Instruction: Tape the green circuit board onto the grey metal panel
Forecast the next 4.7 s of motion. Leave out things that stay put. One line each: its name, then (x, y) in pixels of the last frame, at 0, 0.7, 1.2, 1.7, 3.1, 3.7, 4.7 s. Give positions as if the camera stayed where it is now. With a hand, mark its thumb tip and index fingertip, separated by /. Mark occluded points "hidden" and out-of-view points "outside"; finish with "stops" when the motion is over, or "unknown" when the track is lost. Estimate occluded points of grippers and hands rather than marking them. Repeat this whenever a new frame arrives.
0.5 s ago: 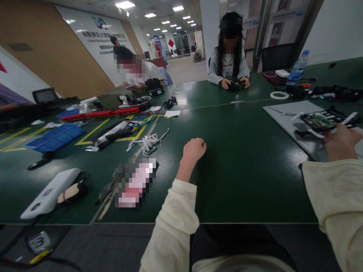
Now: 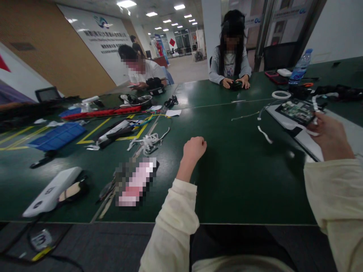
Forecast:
green circuit board in black bracket with cables: (297, 113) (232, 142) (230, 151) stops
grey metal panel: (320, 138) (320, 138) (320, 138) (320, 138) (320, 138) (328, 139) (327, 138)
white tape strip: (315, 103) (263, 132) (259, 128) (259, 130) (214, 155) (212, 156) (211, 154)
white tape strip: (265, 134) (245, 157) (240, 163) stops
white tape strip: hidden (240, 132) (237, 142) stops
left hand: (205, 142)/(203, 146) (211, 132)/(208, 127) (226, 146)/(222, 141) (226, 146)/(223, 141) (232, 150)/(233, 146) (234, 158)/(231, 143) (235, 161)/(232, 144)
right hand: (310, 115)/(312, 119) (243, 138)/(240, 137) (254, 132)/(253, 133) (261, 135)/(264, 136) (235, 139)/(227, 134) (295, 130)/(302, 129) (291, 130)/(299, 130)

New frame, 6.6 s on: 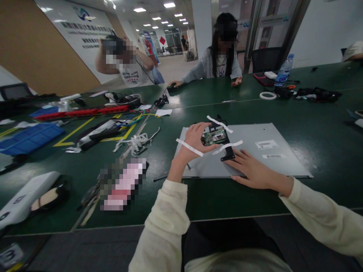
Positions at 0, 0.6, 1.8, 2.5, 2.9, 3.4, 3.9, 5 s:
green circuit board in black bracket with cables: (216, 135) (221, 142) (231, 143) (232, 142) (231, 142) (230, 142) stops
grey metal panel: (239, 150) (234, 150) (228, 150) (226, 147) (222, 150) stops
white tape strip: (190, 147) (199, 151) (212, 148) (216, 153) (216, 153) (216, 154) (215, 153) (217, 147)
white tape strip: (228, 146) (231, 151) (240, 153) (242, 153) (241, 154) (241, 154) (240, 154) (238, 156)
white tape strip: (220, 124) (224, 131) (235, 134) (236, 129) (236, 129) (234, 131) (234, 132) (235, 137)
left hand: (218, 146)/(212, 125) (224, 151)/(218, 132) (233, 153)/(229, 136) (236, 152)/(230, 135) (236, 148)/(230, 135) (235, 148)/(229, 137) (234, 149)/(228, 137) (229, 139)/(229, 134)
right hand: (234, 179)/(225, 163) (237, 190)/(228, 186) (255, 133)/(256, 128) (254, 133)/(255, 127) (254, 134)/(254, 127) (252, 134)/(253, 127) (252, 134)/(252, 127) (250, 135)/(250, 129)

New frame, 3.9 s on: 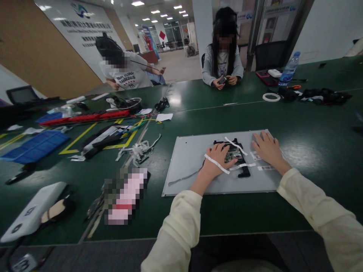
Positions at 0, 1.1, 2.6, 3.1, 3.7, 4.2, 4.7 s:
left hand: (237, 161)/(230, 147) (231, 150)/(231, 143) (235, 153)/(236, 148) (234, 154)/(236, 148) (234, 154)/(236, 148) (234, 154)/(236, 148) (238, 147)/(240, 161)
right hand: (254, 143)/(255, 134) (252, 144)/(253, 137) (247, 155)/(242, 157) (247, 159)/(245, 160) (247, 167)/(249, 169) (250, 165)/(253, 166) (252, 167)/(253, 166)

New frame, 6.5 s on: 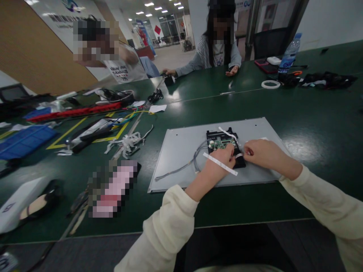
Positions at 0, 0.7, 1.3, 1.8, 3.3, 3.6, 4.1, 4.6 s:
white tape strip: (221, 164) (223, 164) (219, 162) (212, 160) (198, 148) stops
left hand: (232, 158)/(233, 154) (233, 155)/(230, 155) (228, 158)/(226, 157) (226, 154)/(224, 155) (195, 159)/(203, 153) (194, 157)/(201, 153) (193, 157)/(199, 148) (196, 154)/(201, 144)
right hand: (246, 153)/(251, 155) (248, 150)/(252, 153) (251, 148)/(256, 151) (235, 174)/(222, 174) (206, 154)/(202, 152) (203, 157)/(202, 156) (202, 159)/(202, 158) (200, 170)/(200, 162)

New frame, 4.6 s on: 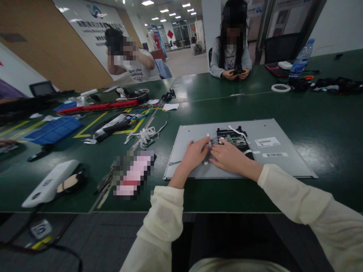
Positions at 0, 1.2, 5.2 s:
grey metal panel: (233, 150) (240, 141) (311, 128)
white tape strip: (209, 142) (288, 108) (288, 108)
left hand: (207, 146)/(212, 138) (198, 129)/(200, 122) (206, 136)/(209, 132)
right hand: (210, 161)/(211, 154) (211, 164)/(201, 158) unknown

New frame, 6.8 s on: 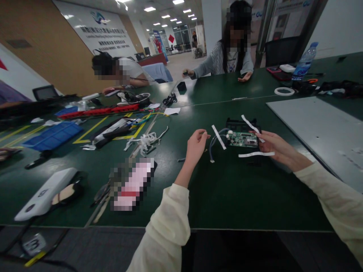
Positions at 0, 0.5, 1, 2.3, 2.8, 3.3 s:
green circuit board in black bracket with cables: (243, 138) (239, 144) stops
white tape strip: (219, 137) (213, 144) (214, 144) (207, 157) (211, 157) (214, 159)
white tape strip: (251, 125) (247, 131) (247, 136) (247, 140) stops
left hand: (207, 133)/(208, 131) (213, 139)/(212, 138) (213, 137)/(212, 137) (222, 142)/(224, 134) (225, 144)/(227, 136) (229, 151)/(233, 144)
right hand: (256, 136)/(251, 132) (252, 141)/(246, 136) (252, 141)/(248, 141) (211, 161)/(219, 166) (250, 129)/(250, 131) (249, 138)/(252, 139)

